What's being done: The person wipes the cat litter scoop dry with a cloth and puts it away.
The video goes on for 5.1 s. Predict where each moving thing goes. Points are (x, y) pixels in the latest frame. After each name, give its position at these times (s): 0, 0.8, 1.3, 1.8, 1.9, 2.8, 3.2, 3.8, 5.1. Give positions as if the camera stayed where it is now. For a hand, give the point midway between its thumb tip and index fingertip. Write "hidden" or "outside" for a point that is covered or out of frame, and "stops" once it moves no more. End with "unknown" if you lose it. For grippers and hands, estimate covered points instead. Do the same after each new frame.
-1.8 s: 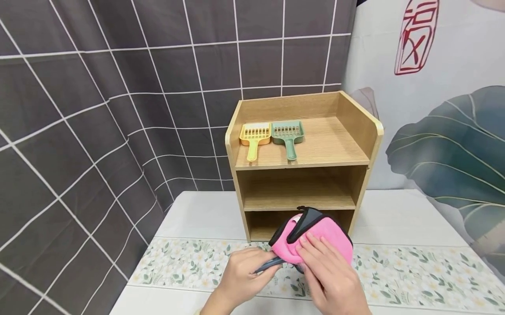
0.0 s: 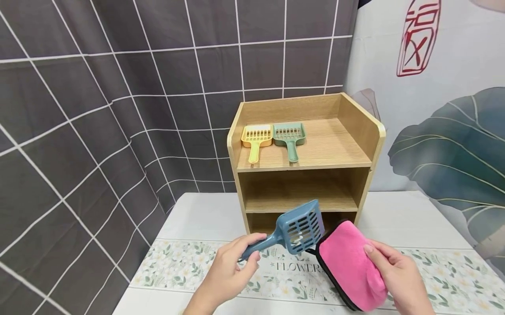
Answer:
blue cat litter scoop: (294, 230) (304, 228) (315, 220) (325, 211) (327, 203) (333, 160) (329, 154) (331, 147) (329, 142)
pink cloth with black trim: (351, 264) (371, 264) (381, 264) (392, 262) (393, 261) (410, 259) (416, 259) (420, 258) (435, 259)
left hand: (265, 246) (267, 242) (280, 236) (287, 230) (287, 228) (319, 188) (324, 179) (334, 173) (342, 171)
right hand: (369, 245) (388, 244) (401, 244) (412, 241) (413, 240) (429, 240) (434, 240) (439, 240) (462, 242)

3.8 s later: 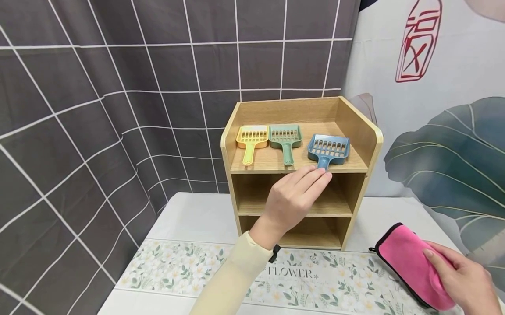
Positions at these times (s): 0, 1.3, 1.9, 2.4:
blue cat litter scoop: (327, 151) (326, 146) (323, 141) (322, 139)
pink cloth with black trim: (413, 266) (429, 267) (408, 265) (391, 275)
left hand: (330, 178) (339, 175) (341, 167) (340, 164)
right hand: (433, 248) (456, 251) (426, 263) (397, 283)

